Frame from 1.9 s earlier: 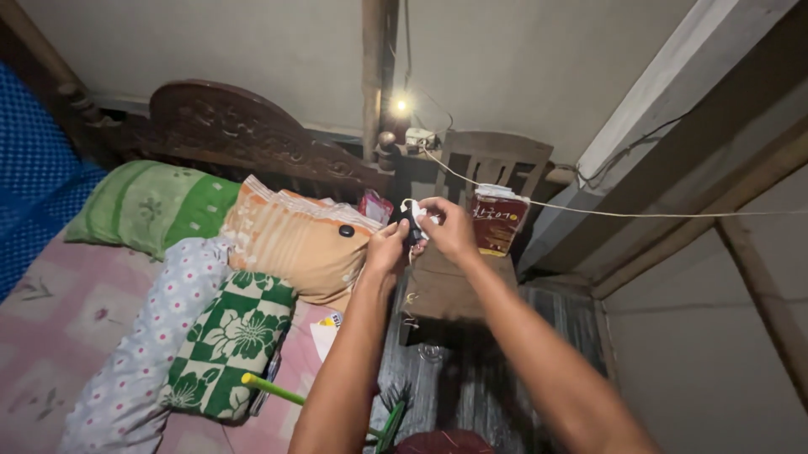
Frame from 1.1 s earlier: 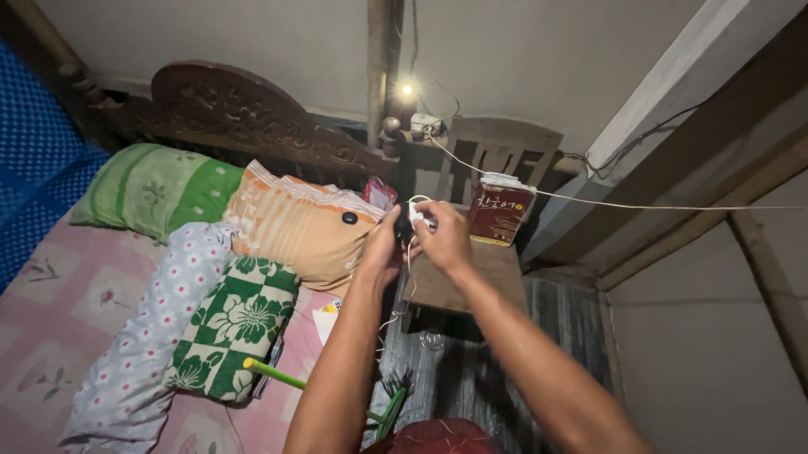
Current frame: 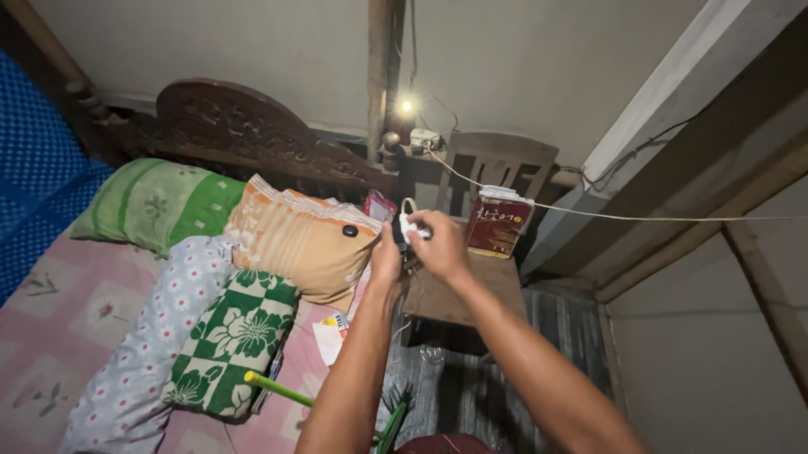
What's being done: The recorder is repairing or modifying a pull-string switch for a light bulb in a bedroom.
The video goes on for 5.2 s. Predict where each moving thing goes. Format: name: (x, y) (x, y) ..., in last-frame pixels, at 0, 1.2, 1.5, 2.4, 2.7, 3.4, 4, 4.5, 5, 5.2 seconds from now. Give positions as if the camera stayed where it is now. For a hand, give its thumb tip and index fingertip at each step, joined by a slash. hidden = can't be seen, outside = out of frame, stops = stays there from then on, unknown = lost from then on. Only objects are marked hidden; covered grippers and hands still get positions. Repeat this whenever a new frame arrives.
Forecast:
black charger with white cable: (400, 232) (405, 237) (401, 235) (407, 230) (406, 228) (402, 228) (400, 232) (358, 225) (404, 232) (389, 223)
crumpled white tissue: (412, 227) (429, 236) (424, 242) (419, 219) (418, 215) (426, 228) (421, 235) (445, 232) (426, 235) (430, 236)
left hand: (388, 222)/(412, 235) (395, 226)/(410, 239) (399, 219)/(404, 238) (418, 226)/(416, 226) (411, 216)/(413, 222) (407, 209)/(411, 213) (406, 212)/(407, 217) (353, 194)/(354, 200) (418, 215)/(418, 215) (403, 209)/(403, 217)
right hand: (413, 229)/(415, 215) (425, 241)/(422, 230) (418, 252)/(416, 239) (424, 219)/(413, 204) (422, 215)/(420, 212) (417, 220)/(415, 226) (413, 229)/(415, 235) (438, 229)/(437, 231) (422, 230)/(420, 224) (423, 232)/(422, 231)

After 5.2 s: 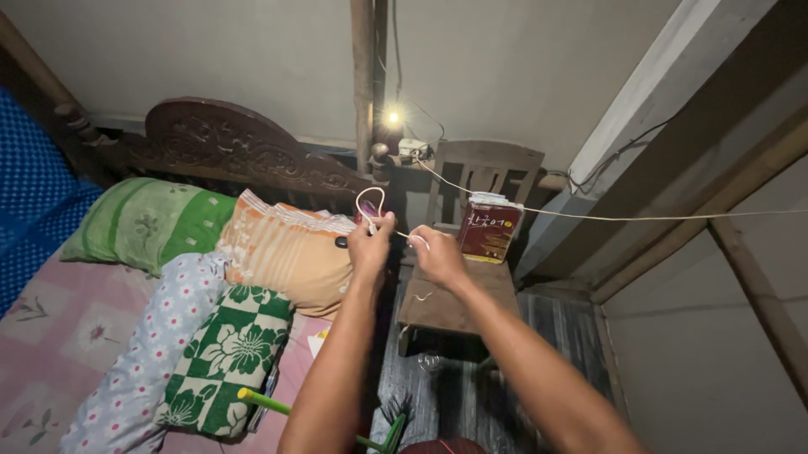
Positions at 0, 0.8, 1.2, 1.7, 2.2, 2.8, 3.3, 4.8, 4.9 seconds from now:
black charger with white cable: (377, 230) (386, 234) (371, 225) (360, 229) (373, 230) (299, 230) (384, 252) (311, 314) (319, 309)
crumpled white tissue: (418, 241) (426, 234) (420, 241) (438, 246) (425, 248) (462, 249) (400, 255) hidden hidden
left hand: (391, 215)/(392, 224) (399, 227)/(396, 237) (378, 209)/(380, 214) (370, 215)/(365, 226) (389, 224)/(380, 228) (302, 209)/(302, 217) (395, 243)/(394, 261) (302, 291)/(314, 297) (307, 282)/(322, 293)
right hand: (411, 237)/(411, 236) (424, 229)/(422, 230) (420, 239)/(420, 238) (434, 242)/(432, 245) (422, 247)/(422, 246) (457, 250)/(458, 250) (398, 254)/(399, 250) (322, 299)/(321, 302) (331, 293)/(335, 298)

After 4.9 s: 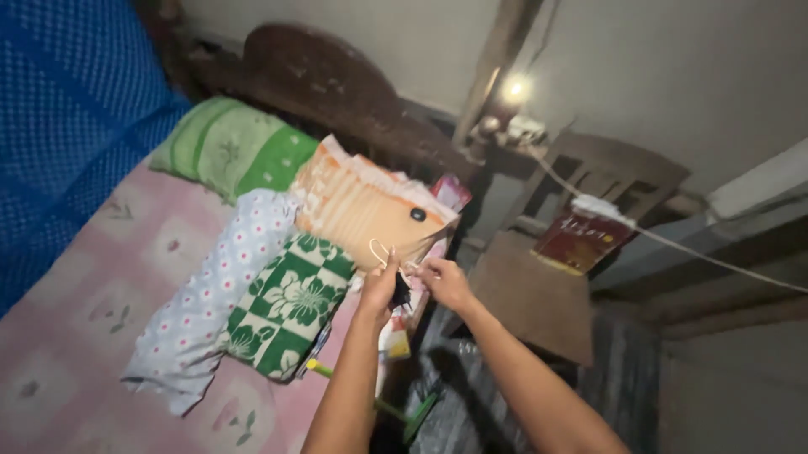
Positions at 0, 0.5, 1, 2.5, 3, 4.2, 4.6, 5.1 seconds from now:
black charger with white cable: (399, 285) (504, 262) (538, 230) (540, 258) (552, 268) (503, 209) (553, 276) (533, 222)
left hand: (393, 253)/(405, 269) (503, 233)/(505, 242) (549, 238)/(541, 215) (546, 260)/(543, 240) (551, 268)/(558, 253) (511, 203)/(488, 186) (554, 286)/(557, 265) (534, 219)/(530, 199)
right hand: (416, 272)/(416, 278) (516, 259)/(507, 249) (552, 236)/(537, 254) (563, 245)/(566, 247) (563, 236)/(571, 248) (540, 271)/(525, 268) (573, 241)/(577, 242) (569, 231)/(557, 252)

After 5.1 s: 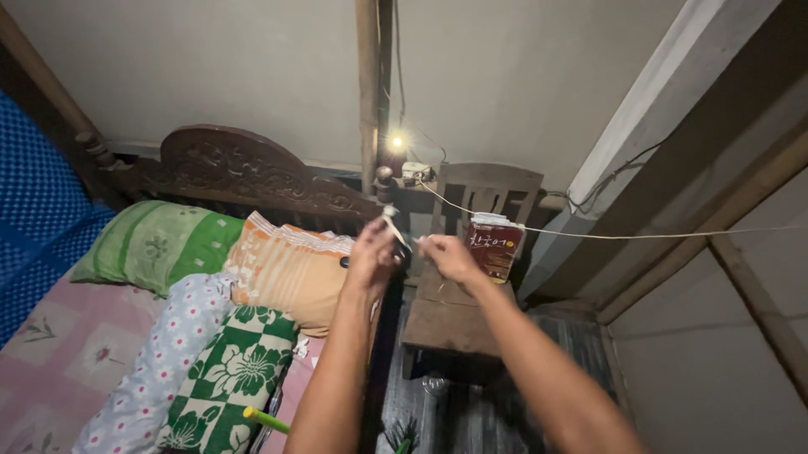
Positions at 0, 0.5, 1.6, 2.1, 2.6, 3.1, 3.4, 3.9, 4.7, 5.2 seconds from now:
black charger with white cable: (395, 236) (383, 248) (371, 234) (415, 269) (399, 230) (398, 230) (395, 231) (398, 245) (406, 248) (408, 254)
left hand: (390, 232)/(387, 219) (394, 254)/(386, 240) (380, 234)/(363, 223) (414, 276)/(419, 262) (397, 227)/(386, 214) (381, 220)/(383, 220) (395, 232)/(382, 229) (390, 228)/(392, 227) (397, 228)/(404, 231) (402, 234)/(410, 238)
right hand: (425, 236)/(424, 255) (413, 250)/(414, 251) (411, 254)/(411, 262) (423, 246)/(426, 245) (415, 246)/(407, 244) (415, 238)/(415, 232) (419, 233)/(412, 228) (413, 244)/(411, 236) (416, 233)/(417, 230) (415, 242)/(413, 230)

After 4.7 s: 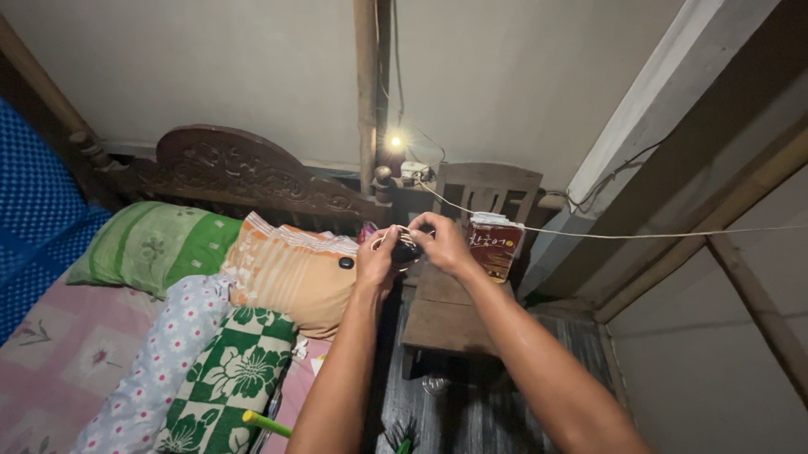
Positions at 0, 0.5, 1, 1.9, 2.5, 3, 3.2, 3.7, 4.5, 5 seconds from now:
black charger with white cable: (403, 248) (404, 254) (405, 251) (399, 246) (401, 247) (404, 250) (402, 249) (402, 253) (408, 255) (412, 262)
left hand: (393, 228)/(400, 231) (399, 234)/(406, 238) (396, 226)/(407, 235) (392, 224)/(401, 228) (398, 232)/(398, 224) (404, 237)/(406, 232) (399, 235)/(401, 234) (407, 238)/(405, 236) (410, 247)/(414, 238) (413, 250)/(411, 239)
right hand: (412, 233)/(413, 230) (411, 243)/(409, 231) (413, 242)/(416, 237) (413, 248)/(413, 244) (424, 239)/(417, 241) (434, 224)/(429, 231) (425, 233)/(419, 232) (414, 247)/(416, 228) (416, 252)/(426, 247) (418, 256)/(423, 254)

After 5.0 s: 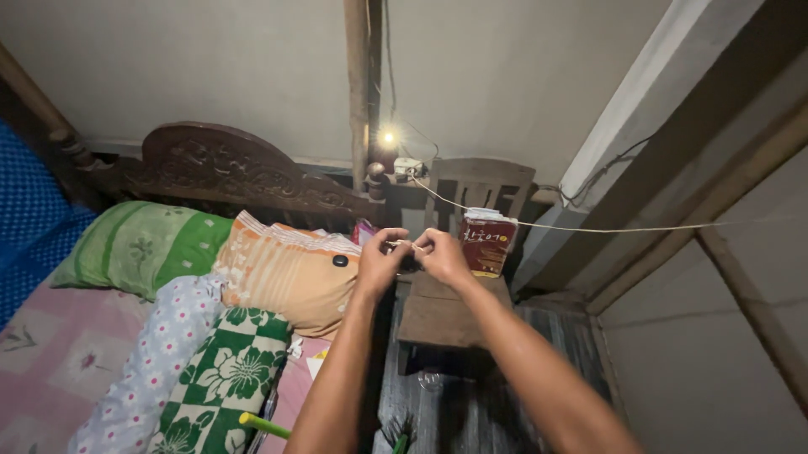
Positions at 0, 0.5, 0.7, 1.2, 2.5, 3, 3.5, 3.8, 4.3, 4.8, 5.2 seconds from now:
black charger with white cable: (407, 256) (405, 246) (419, 246) (451, 271) (444, 274) stops
small black oval case: (340, 261) (340, 261) (340, 261) (340, 261) (340, 261) (340, 261) (355, 273) (361, 282) (433, 280) (457, 280) (452, 277)
left hand: (408, 244)/(406, 232) (407, 245)/(398, 231) (413, 250)/(399, 233) (453, 288)/(442, 265) (446, 301)/(434, 283) (374, 284)/(363, 271) (367, 287)/(352, 269) (374, 290)/(364, 278) (437, 294)/(433, 278) (460, 300)/(456, 280) (416, 312)/(409, 300)
right hand: (413, 250)/(418, 248) (411, 260)/(411, 240) (420, 263)/(426, 240) (449, 281)/(462, 278) (449, 295)/(458, 282) (387, 283)/(384, 273) (362, 283)/(357, 268) (368, 289)/(366, 277) (432, 290)/(437, 282) (459, 291)/(462, 282) (441, 309)/(441, 299)

